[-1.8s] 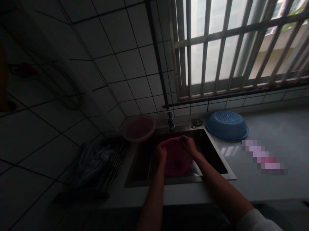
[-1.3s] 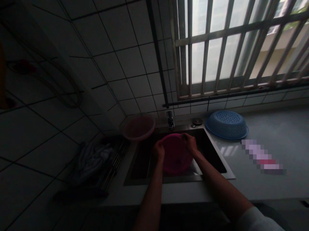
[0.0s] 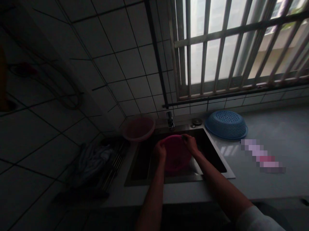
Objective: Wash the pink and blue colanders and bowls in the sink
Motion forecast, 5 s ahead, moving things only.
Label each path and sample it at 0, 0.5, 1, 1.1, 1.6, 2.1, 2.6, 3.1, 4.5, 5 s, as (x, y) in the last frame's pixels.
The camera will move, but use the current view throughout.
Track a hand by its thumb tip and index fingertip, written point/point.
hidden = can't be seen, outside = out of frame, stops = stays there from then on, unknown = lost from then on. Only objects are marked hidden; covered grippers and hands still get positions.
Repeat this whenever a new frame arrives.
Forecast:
left hand: (164, 145)/(165, 140) (164, 144)/(165, 140) (166, 145)/(168, 140) (167, 145)/(170, 140) (166, 145)/(169, 140) (164, 144)/(167, 140) (164, 145)/(166, 140) (167, 145)/(169, 141) stops
right hand: (182, 140)/(179, 137) (181, 141)/(178, 136) (179, 142)/(174, 138) (177, 143)/(172, 140) (179, 142)/(174, 139) (180, 141)/(176, 137) (181, 141)/(177, 137) (179, 142)/(175, 139) stops

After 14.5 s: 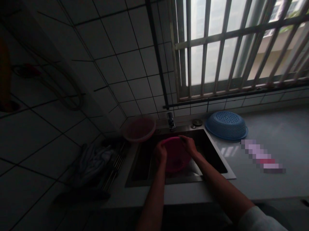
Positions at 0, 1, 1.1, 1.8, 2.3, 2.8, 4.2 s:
right hand: (180, 141)/(177, 137) (176, 144)/(171, 141) (179, 143)/(174, 139) (177, 144)/(172, 141) (180, 142)/(174, 138) (180, 141)/(176, 137) (179, 143)/(173, 140)

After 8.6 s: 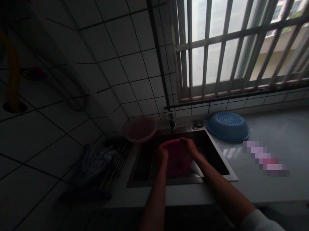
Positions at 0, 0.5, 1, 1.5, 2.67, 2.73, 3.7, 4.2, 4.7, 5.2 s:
bright pink colander: (177, 158) (177, 158) (177, 158) (177, 154) (171, 154) (172, 156) (175, 154) (173, 160) (173, 159) (174, 157)
green scouring pad: (182, 141) (184, 140) (182, 141) (188, 139) (185, 137) (186, 138) (177, 140) (171, 141) (171, 138) (175, 142)
left hand: (165, 147)/(168, 142) (165, 148)/(168, 142) (165, 147)/(168, 143) (163, 146)/(163, 143) (168, 148)/(168, 146) (169, 151)/(168, 147) (167, 141)/(168, 144) (162, 141)/(164, 148) (163, 140)/(166, 147) (165, 140)/(168, 146)
right hand: (181, 143)/(176, 140) (182, 142)/(178, 139) (181, 143)/(177, 139) (186, 140)/(184, 136) (190, 133)/(186, 134) (191, 133)/(188, 134) unknown

